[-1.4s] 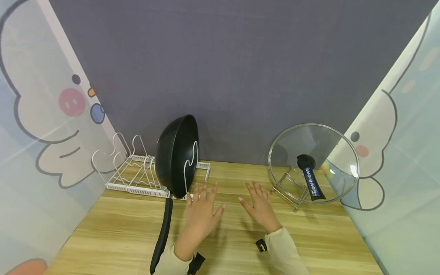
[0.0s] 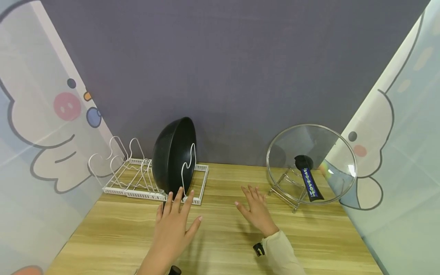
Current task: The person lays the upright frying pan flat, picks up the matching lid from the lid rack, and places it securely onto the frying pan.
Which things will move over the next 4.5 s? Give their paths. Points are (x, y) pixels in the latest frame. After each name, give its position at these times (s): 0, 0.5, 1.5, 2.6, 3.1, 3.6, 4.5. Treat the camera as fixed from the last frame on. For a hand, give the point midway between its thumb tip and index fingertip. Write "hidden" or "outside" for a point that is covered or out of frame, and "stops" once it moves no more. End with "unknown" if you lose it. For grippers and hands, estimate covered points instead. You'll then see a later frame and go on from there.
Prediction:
left hand: (195, 208) (185, 209) (171, 217) (160, 225) (157, 226) (158, 229) (166, 239)
right hand: (239, 198) (237, 201) (227, 204) (209, 205) (200, 207) (193, 210) (178, 213)

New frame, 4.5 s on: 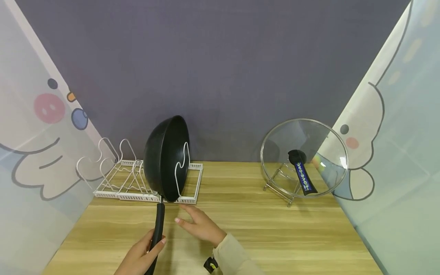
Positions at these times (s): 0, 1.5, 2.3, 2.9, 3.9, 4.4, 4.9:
right hand: (173, 215) (155, 220) (149, 220) stops

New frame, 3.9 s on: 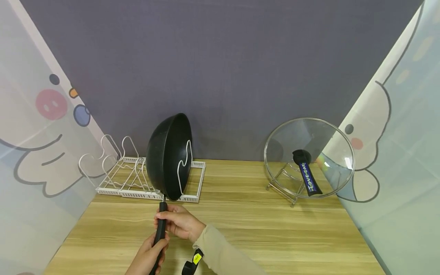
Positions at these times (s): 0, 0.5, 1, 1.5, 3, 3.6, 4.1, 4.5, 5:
black frying pan: (168, 160) (168, 161) (168, 160) (168, 161) (167, 157) (165, 155) (165, 153) (165, 153) (164, 150)

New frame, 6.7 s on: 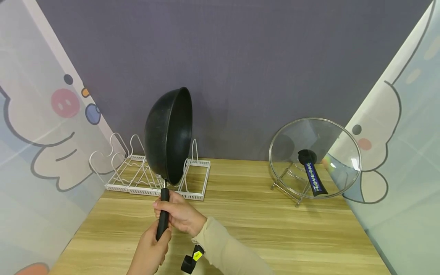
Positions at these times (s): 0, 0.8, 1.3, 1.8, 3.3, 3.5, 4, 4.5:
black frying pan: (168, 140) (166, 136) (164, 132) (165, 130) (165, 125) stops

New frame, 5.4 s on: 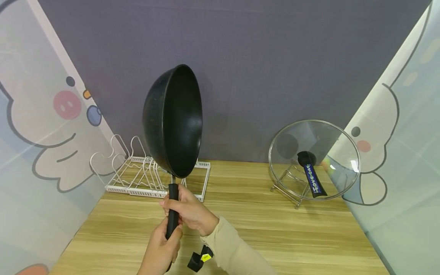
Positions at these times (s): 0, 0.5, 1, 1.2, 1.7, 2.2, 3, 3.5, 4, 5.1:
black frying pan: (173, 125) (176, 127) (180, 129) (181, 129) (183, 130) (186, 131) (190, 134) (190, 137) (192, 138) (196, 141)
left hand: (179, 232) (181, 233) (184, 233) (185, 233) (187, 234) (191, 234) (196, 236) (199, 237) (201, 238) (205, 241)
right hand: (160, 204) (161, 205) (164, 206) (165, 206) (167, 206) (170, 206) (176, 206) (178, 206) (181, 206) (182, 208)

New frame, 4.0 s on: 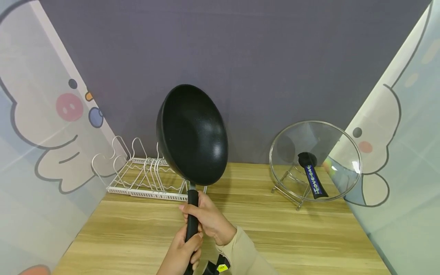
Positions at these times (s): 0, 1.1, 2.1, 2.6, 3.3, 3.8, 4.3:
black frying pan: (192, 139) (196, 142) (203, 144) (203, 144) (206, 147) (207, 148) (209, 149)
right hand: (182, 207) (182, 209) (187, 207) (188, 205) (192, 204) stops

